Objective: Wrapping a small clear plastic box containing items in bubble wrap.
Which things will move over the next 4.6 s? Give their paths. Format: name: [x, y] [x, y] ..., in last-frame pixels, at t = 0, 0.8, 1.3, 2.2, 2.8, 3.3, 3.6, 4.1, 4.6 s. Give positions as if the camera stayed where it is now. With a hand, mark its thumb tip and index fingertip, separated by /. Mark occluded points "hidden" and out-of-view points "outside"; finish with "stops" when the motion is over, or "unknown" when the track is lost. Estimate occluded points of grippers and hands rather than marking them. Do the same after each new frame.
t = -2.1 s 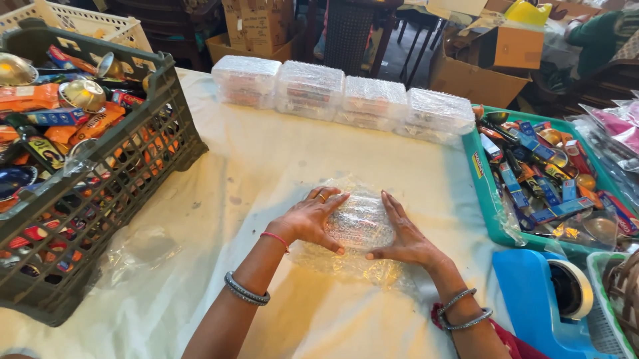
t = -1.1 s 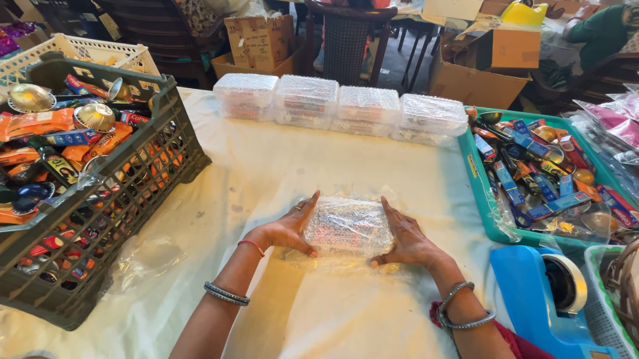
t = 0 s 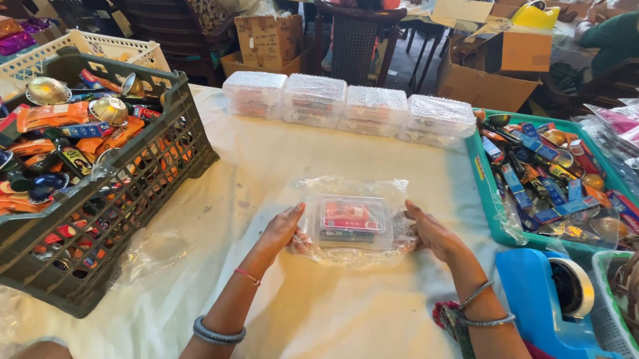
left hand: [302, 205]/[308, 217] [299, 235]/[291, 211] [330, 256]/[334, 246] [309, 236]/[306, 232] [320, 245]/[322, 241] [361, 276]/[364, 247] [368, 261]/[375, 235] [373, 255]/[378, 233] [384, 264]/[380, 232]
right hand: [407, 203]/[399, 217] [435, 200]/[435, 198] [363, 285]/[353, 238] [376, 229]/[380, 224] [377, 221]/[379, 219] [378, 222]/[379, 219] [392, 215]/[386, 225] [406, 243]/[402, 225] [404, 222]/[411, 222]

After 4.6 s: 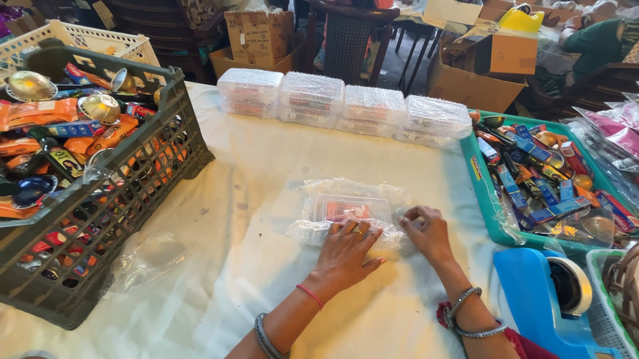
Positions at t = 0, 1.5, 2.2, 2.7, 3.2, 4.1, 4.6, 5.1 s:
small clear plastic box with items: [352, 215] [356, 223] [355, 223] [351, 223] [349, 222] [348, 227] stops
bubble wrap sheet: [353, 214] [354, 221] [355, 223] [352, 224] [355, 223] [354, 226] stops
left hand: [383, 261]/[378, 229] [365, 242]/[375, 233] [371, 228]/[377, 209] [367, 230]/[369, 208] [335, 203]/[332, 177] [324, 214]/[329, 212] [297, 220]/[295, 185] [314, 211]/[316, 209]
right hand: [401, 219]/[407, 218] [386, 215]/[377, 209] [431, 208]/[430, 207] [366, 190]/[367, 179] [367, 195]/[363, 188] [331, 239]/[333, 203] [330, 241]/[332, 208] [331, 242]/[333, 209]

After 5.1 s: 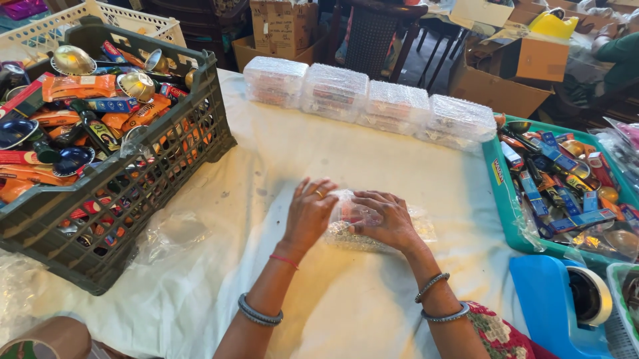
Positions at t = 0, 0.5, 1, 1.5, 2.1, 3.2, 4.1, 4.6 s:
left hand: [335, 200]/[337, 199] [341, 216]/[344, 211] [313, 225]/[314, 220] [345, 215]/[340, 214] [313, 218]/[314, 194] [341, 203]/[341, 201] [317, 201]/[321, 187] [315, 194]/[319, 181]
right hand: [350, 232]/[354, 200] [349, 230]/[347, 201] [351, 229]/[348, 203] [347, 222]/[348, 205] stops

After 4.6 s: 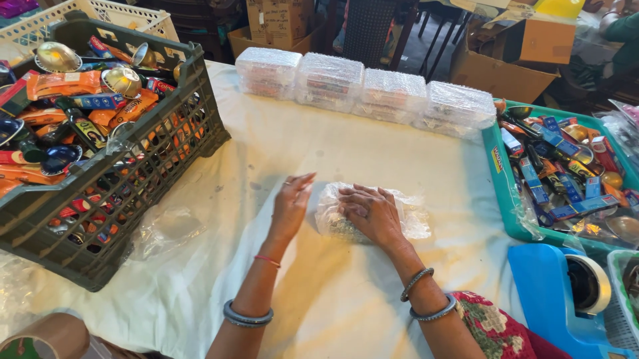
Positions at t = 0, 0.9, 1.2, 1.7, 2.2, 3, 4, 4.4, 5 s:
left hand: [310, 187]/[314, 173] [327, 206]/[328, 204] [332, 203]/[337, 179] [358, 208]/[348, 178] [371, 216]/[363, 185] [390, 221]/[374, 189] [391, 222]/[380, 193] [388, 222]/[381, 191] [391, 221]/[394, 205]
right hand: [343, 211]/[342, 202] [343, 212]/[341, 204] [344, 212]/[342, 201] [353, 210]/[351, 196] [386, 183]/[386, 179] [410, 221]/[416, 219] [398, 211]/[413, 193] [393, 207]/[398, 206] [443, 202]/[442, 196]

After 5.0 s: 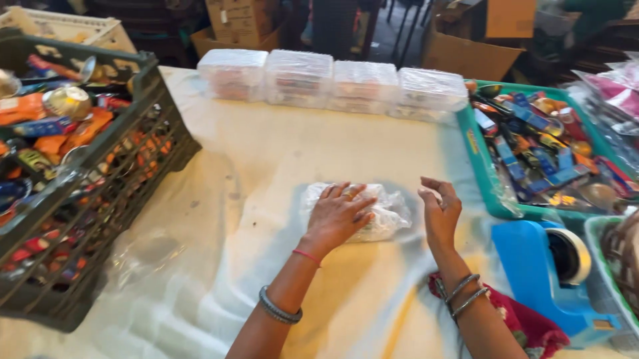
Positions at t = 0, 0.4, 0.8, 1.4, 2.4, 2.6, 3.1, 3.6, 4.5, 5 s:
left hand: [372, 216]/[373, 199] [373, 217]/[373, 200] [373, 219]/[374, 200] [376, 221]/[373, 200] [374, 223]/[385, 204] [374, 222]/[382, 206] stops
right hand: [421, 191]/[420, 185] [401, 230]/[396, 207] [391, 216]/[382, 207] [386, 218]/[383, 204] [383, 213]/[382, 199] [382, 213]/[382, 198] [396, 206]/[393, 193] [388, 209]/[382, 196] [447, 230]/[444, 216] [609, 294]/[606, 293]

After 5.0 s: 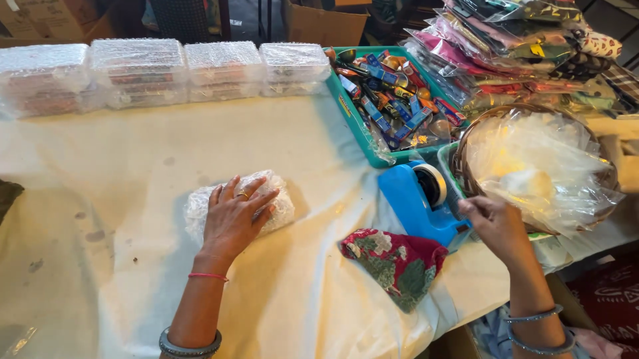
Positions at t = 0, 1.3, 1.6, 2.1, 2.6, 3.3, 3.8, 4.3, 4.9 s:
strip of clear tape: hidden [466, 237] [414, 218] [311, 180] [272, 166] [261, 176] [272, 176] [274, 179] hidden
right hand: [463, 204]/[462, 204] [476, 248]/[472, 253] [480, 259]/[478, 256] [317, 179]/[321, 189] [276, 161]/[280, 171] [259, 171]/[272, 178] [273, 169]/[277, 172] [275, 176]/[288, 175] [372, 201]/[368, 198]

